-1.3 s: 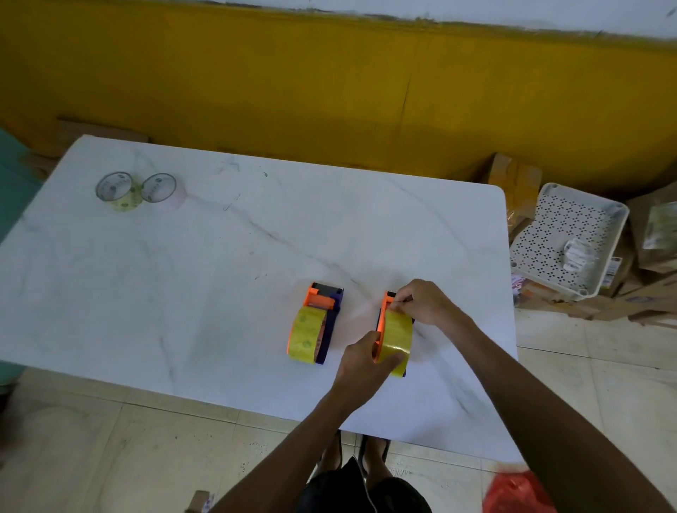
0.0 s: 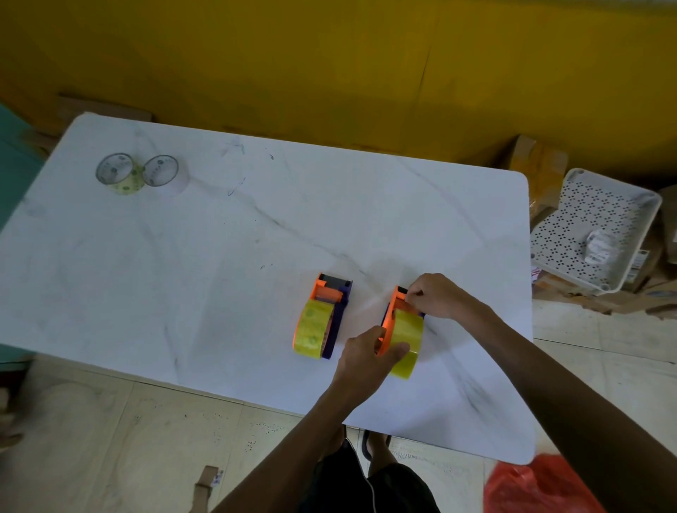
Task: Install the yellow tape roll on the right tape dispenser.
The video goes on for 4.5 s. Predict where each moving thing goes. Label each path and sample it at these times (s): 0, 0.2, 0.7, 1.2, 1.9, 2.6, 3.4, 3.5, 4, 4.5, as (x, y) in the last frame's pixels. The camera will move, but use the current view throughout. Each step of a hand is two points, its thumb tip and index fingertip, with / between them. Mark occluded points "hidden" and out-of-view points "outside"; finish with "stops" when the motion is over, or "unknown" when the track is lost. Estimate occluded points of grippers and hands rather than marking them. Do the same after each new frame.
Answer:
orange and blue tape dispenser: (398, 306) (399, 306) (397, 304) (400, 299) (396, 296) (397, 300) (400, 295) (400, 295) (400, 296) (407, 283)
yellow tape roll: (406, 337) (405, 339) (405, 337) (402, 334) (395, 327) (393, 332) (391, 321) (391, 321) (391, 321) (388, 308)
left hand: (407, 341)/(395, 347) (406, 347)/(393, 352) (407, 341)/(393, 350) (396, 316)/(380, 343) (413, 340)/(374, 334) (412, 327)/(372, 335) (408, 329)/(373, 322) (406, 327)/(375, 323) (410, 337)/(374, 318) (406, 322)/(377, 317)
right hand: (415, 299)/(427, 310) (411, 297)/(428, 299) (412, 303)/(416, 309) (413, 285)/(421, 290) (405, 275)/(411, 284) (403, 277)/(412, 286) (421, 262)/(427, 266) (421, 262)/(427, 266) (422, 261)/(427, 269) (417, 290)/(408, 291)

